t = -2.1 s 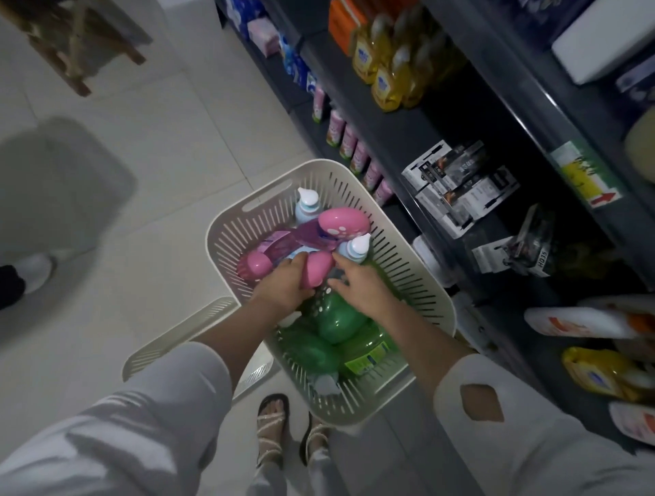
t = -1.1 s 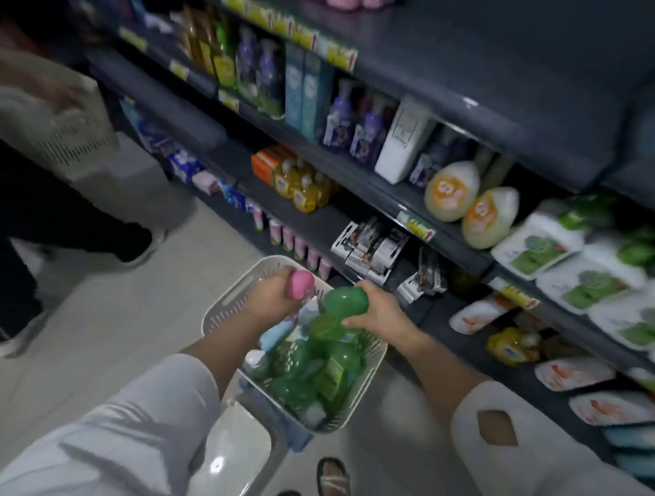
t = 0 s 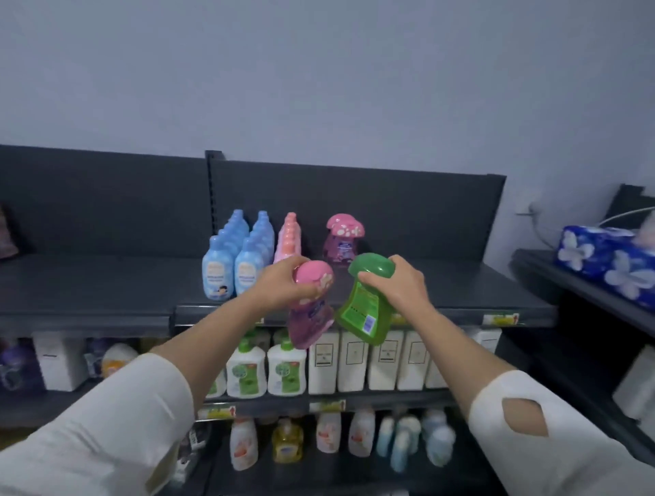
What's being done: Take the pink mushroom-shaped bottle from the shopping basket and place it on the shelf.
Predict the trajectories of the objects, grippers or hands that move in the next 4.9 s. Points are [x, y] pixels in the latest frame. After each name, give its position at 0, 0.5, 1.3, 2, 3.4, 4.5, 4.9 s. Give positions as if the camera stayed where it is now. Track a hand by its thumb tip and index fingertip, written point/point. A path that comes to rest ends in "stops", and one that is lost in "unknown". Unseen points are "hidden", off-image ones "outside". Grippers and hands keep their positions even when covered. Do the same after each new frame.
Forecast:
pink mushroom-shaped bottle: [310, 305] [351, 260] stops
green mushroom-shaped bottle: [367, 300] [397, 260] [389, 252] [384, 252] [379, 247] [377, 240] [380, 237]
left hand: [324, 288]/[317, 263] [356, 246]/[355, 225] [355, 241]/[365, 226] [364, 233]/[366, 217] [385, 231]/[383, 219] [356, 218]/[356, 220] [352, 226]/[344, 226]
right hand: [358, 273]/[376, 271] [390, 238]/[406, 242] [382, 234]/[398, 233] [385, 229]/[383, 215] [390, 238]/[391, 228] [382, 219]/[384, 209] [355, 231]/[353, 219]

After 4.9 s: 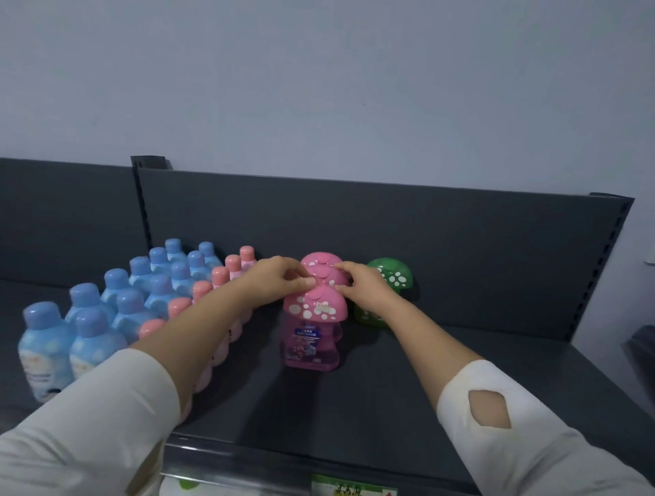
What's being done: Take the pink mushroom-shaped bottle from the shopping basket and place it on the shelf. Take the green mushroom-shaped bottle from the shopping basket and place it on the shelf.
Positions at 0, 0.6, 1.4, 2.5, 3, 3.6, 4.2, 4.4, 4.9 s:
pink mushroom-shaped bottle: [312, 329] [302, 322] [294, 319] stops
left hand: [315, 282]/[310, 278] [295, 304]/[300, 275] [182, 426]/[196, 396] unknown
right hand: [331, 286]/[334, 263] [325, 286]/[330, 261] [271, 416]/[286, 381] outside outside outside outside outside outside

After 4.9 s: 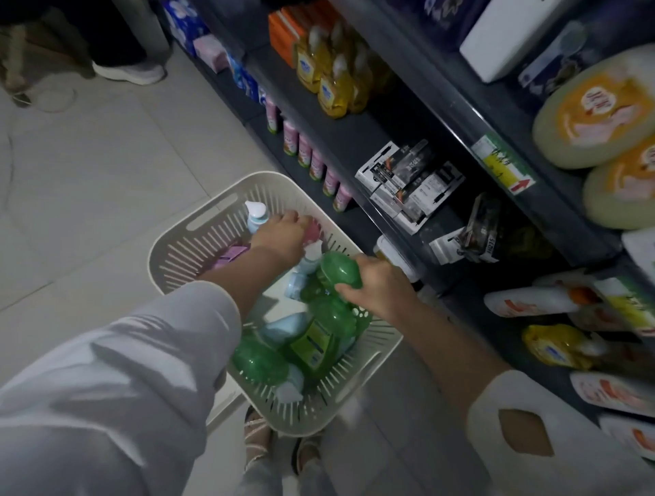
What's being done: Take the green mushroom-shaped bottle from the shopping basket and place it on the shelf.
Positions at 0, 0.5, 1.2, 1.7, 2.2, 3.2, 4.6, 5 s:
pink mushroom-shaped bottle: [308, 232] [284, 228] [547, 282] hidden hidden hidden hidden hidden
green mushroom-shaped bottle: [332, 281] [332, 278] outside hidden hidden hidden hidden hidden
left hand: [299, 246]/[307, 214] [285, 243]/[279, 210] [641, 359]/outside unknown
right hand: [336, 283]/[352, 264] [341, 287]/[361, 261] outside unknown

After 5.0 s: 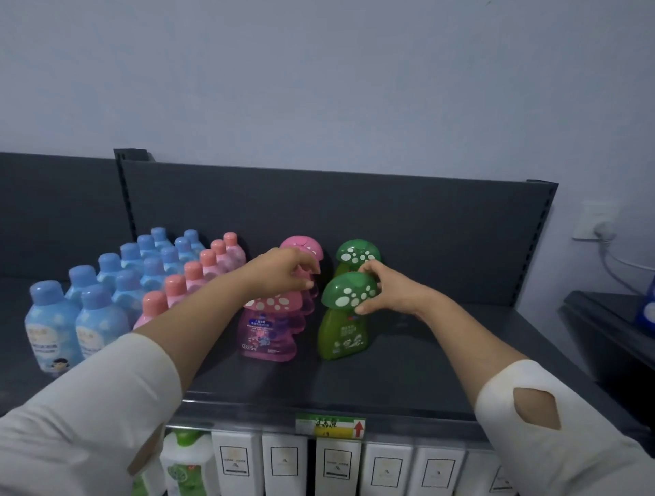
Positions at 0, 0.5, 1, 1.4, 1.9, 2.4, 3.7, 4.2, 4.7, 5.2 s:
green mushroom-shaped bottle: [346, 315] [353, 292] [354, 289] [350, 292] [351, 286] [367, 270] stops
left hand: [310, 282]/[319, 270] [325, 272]/[330, 267] [351, 268]/[347, 251] [357, 275]/[349, 253] [348, 266]/[342, 251] [133, 340]/[145, 307] outside outside outside outside
right hand: [355, 315]/[354, 277] [358, 284]/[370, 258] [363, 274]/[373, 255] [360, 275]/[372, 259] [375, 276]/[382, 265] [221, 344]/[237, 323] outside outside outside outside

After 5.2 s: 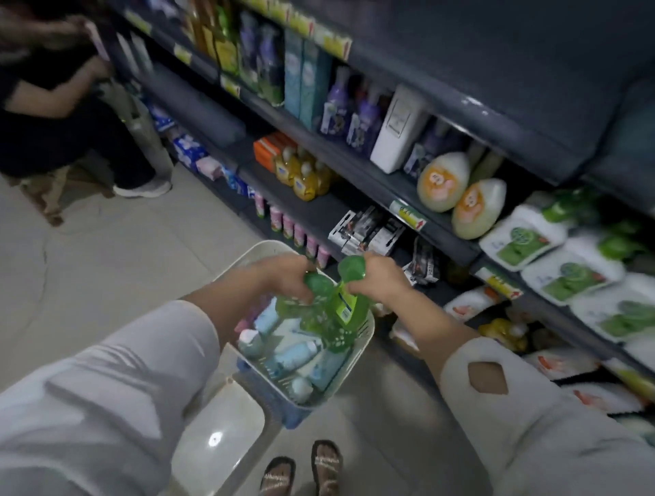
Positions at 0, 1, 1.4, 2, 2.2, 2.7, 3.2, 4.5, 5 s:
green mushroom-shaped bottle: [305, 297] outside outside outside outside outside outside stops
green mushroom-shaped bottle: [349, 296] outside outside outside outside outside outside outside outside
left hand: [310, 301]/[313, 282] outside outside outside outside outside outside outside outside
right hand: [346, 287]/[361, 266] outside outside outside outside outside outside outside outside

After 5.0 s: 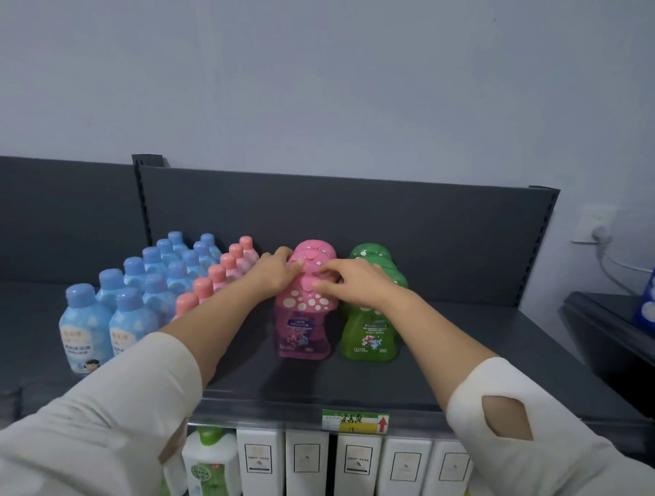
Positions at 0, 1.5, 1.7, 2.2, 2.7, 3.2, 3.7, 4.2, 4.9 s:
pink mushroom-shaped bottle: [304, 319] [269, 328] [269, 328] hidden hidden hidden hidden hidden hidden
left hand: [303, 259]/[288, 252] [215, 249]/[216, 243] [75, 307]/[85, 294] outside outside outside outside outside outside
right hand: [310, 282]/[316, 271] [236, 250]/[248, 241] [127, 295]/[141, 279] outside outside outside outside outside outside

